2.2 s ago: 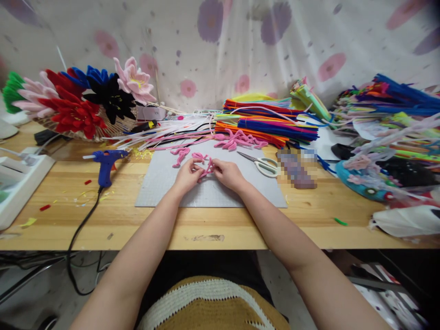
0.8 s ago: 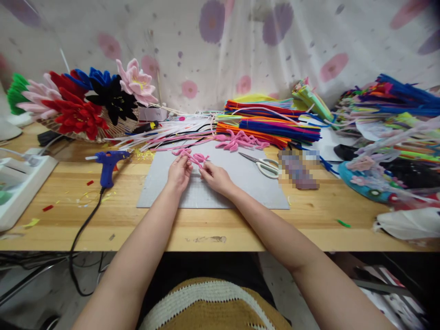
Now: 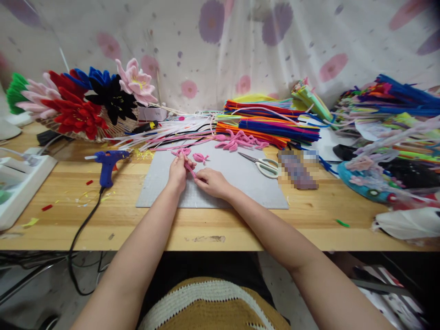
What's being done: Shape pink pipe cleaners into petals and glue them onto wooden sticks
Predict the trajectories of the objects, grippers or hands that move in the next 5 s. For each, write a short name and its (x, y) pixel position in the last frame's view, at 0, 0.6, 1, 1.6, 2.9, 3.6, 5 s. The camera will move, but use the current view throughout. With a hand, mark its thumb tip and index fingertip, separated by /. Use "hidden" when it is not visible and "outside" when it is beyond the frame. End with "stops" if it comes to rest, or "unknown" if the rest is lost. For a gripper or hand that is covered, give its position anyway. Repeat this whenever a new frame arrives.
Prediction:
pink pipe cleaner petal: (189, 168) (185, 166) (188, 161) (186, 163) (194, 160) (202, 168) (204, 168)
left hand: (183, 150)/(187, 159) (172, 147)/(183, 151) (184, 149)/(188, 150) (181, 152)/(183, 152) (197, 159)/(197, 161) (203, 167)/(202, 169) (200, 171)/(202, 168)
right hand: (196, 180)/(197, 184) (196, 180)/(203, 185) (192, 178)/(202, 183) (193, 180)/(202, 184) (193, 176)/(199, 182) (209, 158)/(213, 163) (204, 170)/(202, 168)

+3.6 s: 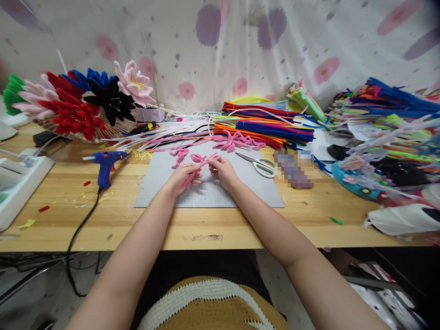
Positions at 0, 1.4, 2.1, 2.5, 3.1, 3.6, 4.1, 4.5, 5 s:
pink pipe cleaner petal: (200, 168) (201, 168) (203, 166) (205, 166) (205, 165) (205, 164) (206, 165) (209, 163) (203, 165)
right hand: (207, 158)/(211, 163) (202, 170)/(200, 168) (204, 163)/(206, 165) (208, 160)/(211, 163) (206, 159)/(210, 163) (206, 159)/(210, 159) (205, 161)/(209, 163) (204, 164)/(210, 167) (213, 157)/(215, 153)

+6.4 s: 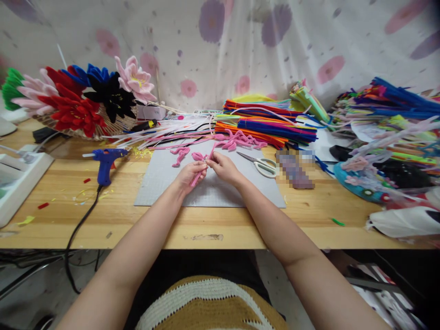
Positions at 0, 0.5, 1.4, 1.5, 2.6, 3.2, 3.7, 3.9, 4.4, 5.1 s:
pink pipe cleaner petal: (205, 165) (210, 162) (199, 164) (198, 164) (210, 169) (210, 168) (215, 177) (217, 174) (215, 169) (198, 165)
left hand: (207, 166)/(205, 167) (207, 167)/(206, 168) (202, 159)/(197, 163) (201, 158)/(197, 163) (204, 166)/(206, 166) (206, 166)/(206, 166) (204, 166)/(205, 168) (204, 166)/(204, 168) (212, 171)/(213, 174) (197, 157)/(200, 164)
right hand: (206, 161)/(210, 165) (207, 162)/(212, 167) (200, 166)/(202, 167) (199, 166)/(201, 168) (211, 164)/(212, 167) (207, 162)/(209, 166) (207, 174)/(214, 177) (209, 168)/(214, 171) (214, 156)/(216, 160) (198, 166)/(201, 168)

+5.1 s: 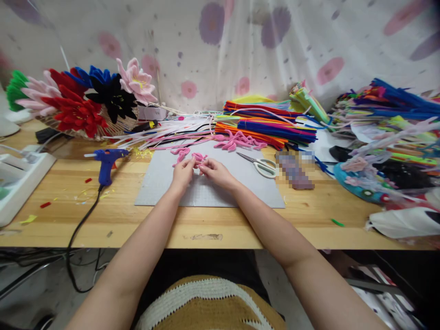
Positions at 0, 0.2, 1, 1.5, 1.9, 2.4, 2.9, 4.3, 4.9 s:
pink pipe cleaner petal: (197, 165) (202, 167) (198, 164) (197, 163) (197, 165) (201, 167) (201, 170) (207, 170) (206, 170)
left hand: (196, 157)/(199, 165) (204, 164)/(200, 172) (201, 157)/(196, 167) (196, 154)/(194, 164) (198, 157)/(192, 164) (204, 161)/(208, 162) (205, 163)/(205, 166) (208, 170)/(208, 173) (209, 167)/(210, 173)
right hand: (197, 166)/(201, 168) (198, 168)/(203, 167) (199, 164)/(202, 173) (201, 166)/(206, 175) (200, 164)/(205, 175) (201, 163)/(206, 173) (204, 165)/(203, 167) (208, 167)/(209, 171) (206, 162)/(208, 167)

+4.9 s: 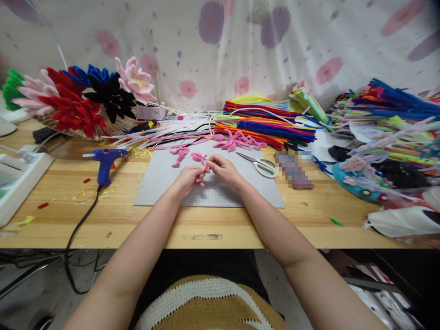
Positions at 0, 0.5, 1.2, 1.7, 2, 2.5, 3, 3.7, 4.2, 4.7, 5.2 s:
right hand: (206, 162)/(208, 167) (206, 163)/(207, 166) (209, 162)/(212, 164) (208, 159)/(208, 163) (208, 161)/(211, 165) (209, 159)/(210, 168) (210, 166)/(214, 171) (210, 160)/(214, 166) stops

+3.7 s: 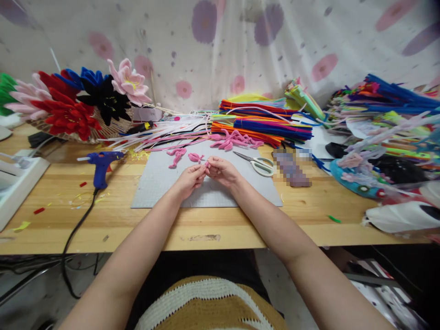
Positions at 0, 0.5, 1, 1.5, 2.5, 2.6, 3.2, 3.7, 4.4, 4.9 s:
left hand: (209, 166)/(207, 173) (210, 167)/(210, 174) (209, 170)/(211, 176) (209, 169)/(212, 174) (207, 171)/(209, 174) (207, 170)/(208, 172) (206, 171)/(206, 175) (211, 174)/(202, 167) (209, 171)/(203, 171) (204, 163)/(198, 164)
right hand: (206, 160)/(210, 166) (206, 162)/(212, 166) (207, 164)/(214, 168) (206, 161)/(213, 167) (202, 165)/(205, 168) (202, 166)/(205, 169) (201, 166)/(201, 169) (204, 161)/(209, 166) stops

